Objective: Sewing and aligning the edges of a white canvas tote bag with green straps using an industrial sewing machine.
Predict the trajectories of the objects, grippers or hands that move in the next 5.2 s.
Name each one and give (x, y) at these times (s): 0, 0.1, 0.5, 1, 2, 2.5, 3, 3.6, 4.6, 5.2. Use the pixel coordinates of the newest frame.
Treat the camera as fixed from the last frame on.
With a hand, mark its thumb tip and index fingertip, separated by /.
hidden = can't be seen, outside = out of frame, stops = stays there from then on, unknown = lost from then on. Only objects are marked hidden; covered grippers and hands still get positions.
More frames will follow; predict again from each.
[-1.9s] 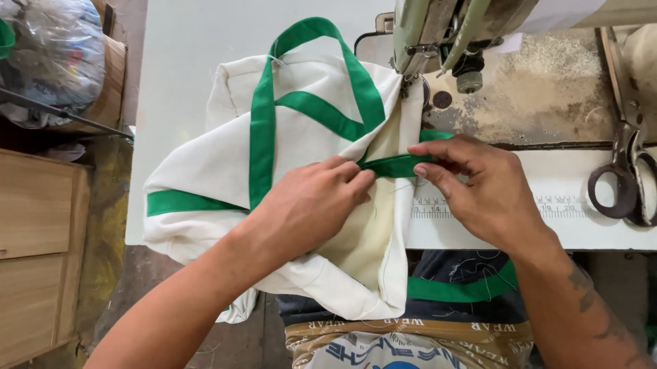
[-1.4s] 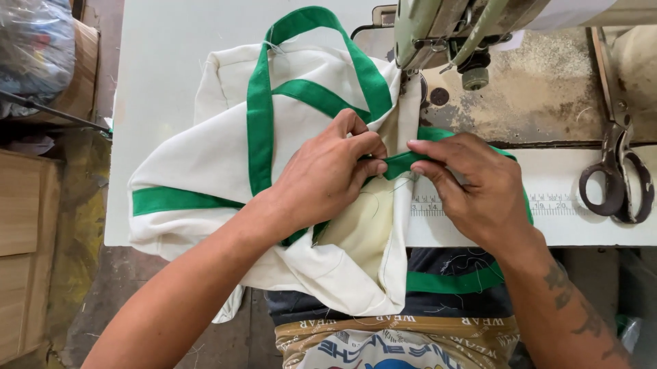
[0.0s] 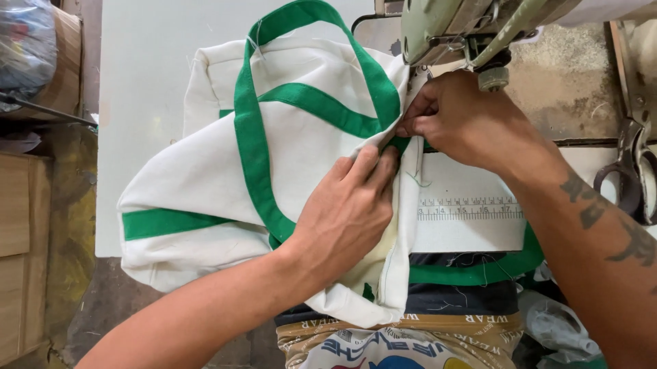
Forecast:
white canvas tote bag with green straps: (287, 174) (288, 173) (287, 175) (288, 174) (288, 174) (288, 175) (297, 182) stops
left hand: (380, 194)/(381, 177) (382, 196)/(393, 155) (387, 199)/(397, 157) (385, 199)/(394, 169) (364, 189)/(397, 164) (387, 173)/(391, 163) (389, 181)/(397, 170) (400, 184)/(405, 165) (394, 188)/(412, 143) (397, 182)/(410, 145)
right hand: (400, 126)/(406, 132) (412, 122)/(405, 133) (416, 127)/(422, 137) (405, 123)/(414, 137) (404, 128)/(416, 134) (429, 188)/(457, 181) (428, 226)/(439, 243) (426, 229)/(439, 250) (414, 251)/(427, 259) (415, 259)/(433, 261)

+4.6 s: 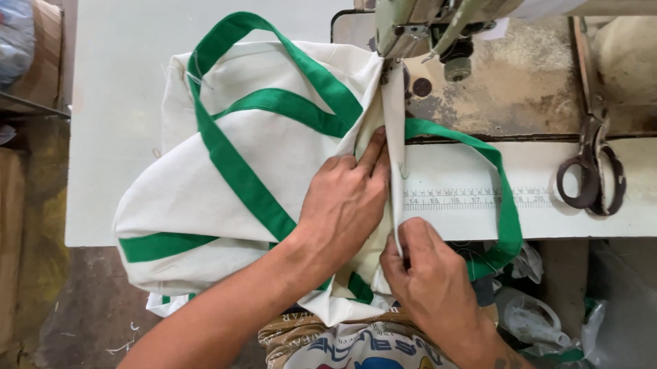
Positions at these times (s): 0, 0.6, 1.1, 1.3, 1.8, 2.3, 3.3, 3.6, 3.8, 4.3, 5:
white canvas tote bag with green straps: (275, 179) (276, 178) (276, 174) (275, 176) (276, 176) (279, 176) (287, 173) (291, 171) (293, 173) (283, 175) (280, 179)
left hand: (371, 181)/(389, 138) (375, 176)/(388, 140) (369, 175)/(386, 151) (368, 174)/(385, 152) (385, 175)/(389, 153) (374, 175)/(373, 154) (321, 137)/(321, 98) (329, 139)/(332, 102) (378, 159)/(373, 139) (379, 175)/(387, 146) (387, 182)/(392, 142)
right hand: (390, 243)/(402, 251) (392, 252)/(409, 253) (412, 211)/(412, 190) (477, 157)/(464, 142) (401, 179)/(396, 137) (393, 185)/(390, 140) (386, 192)/(384, 144) (387, 191)/(384, 145) (389, 192)/(385, 148) (389, 194)/(390, 155) (395, 192)/(398, 187)

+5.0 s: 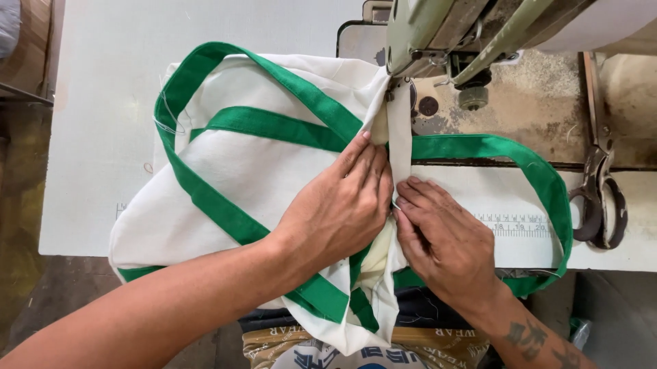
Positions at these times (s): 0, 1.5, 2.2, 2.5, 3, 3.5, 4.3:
white canvas tote bag with green straps: (275, 193) (275, 185) (285, 197) (283, 194) (281, 197) (278, 190) (271, 156)
left hand: (388, 200)/(394, 158) (381, 213)/(394, 158) (387, 216)/(394, 156) (380, 211)/(387, 164) (379, 216)/(381, 162) (372, 214)/(377, 169) (370, 167)/(380, 115)
right hand: (396, 213)/(399, 208) (368, 298)/(378, 289) (391, 215)/(395, 160) (385, 218)/(390, 157) (381, 220)/(388, 161) (377, 223)/(386, 162) (379, 176)/(385, 116)

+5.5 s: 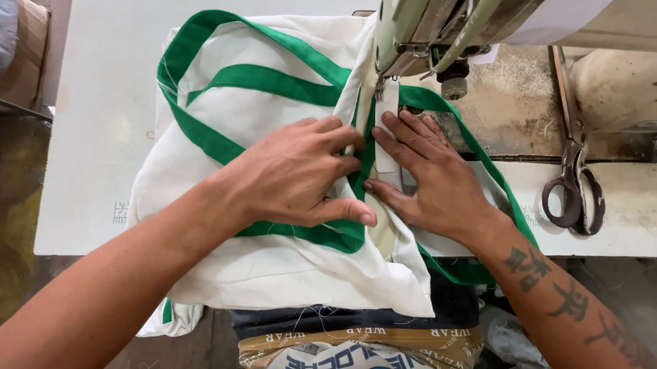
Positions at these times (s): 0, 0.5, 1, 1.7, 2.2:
white canvas tote bag with green straps: (282, 164) (273, 155) (273, 164) (270, 155) (272, 158)
left hand: (373, 229)/(350, 176) (348, 228)/(375, 170) (359, 270)/(360, 192) (339, 269)/(360, 194) (348, 281)/(371, 213)

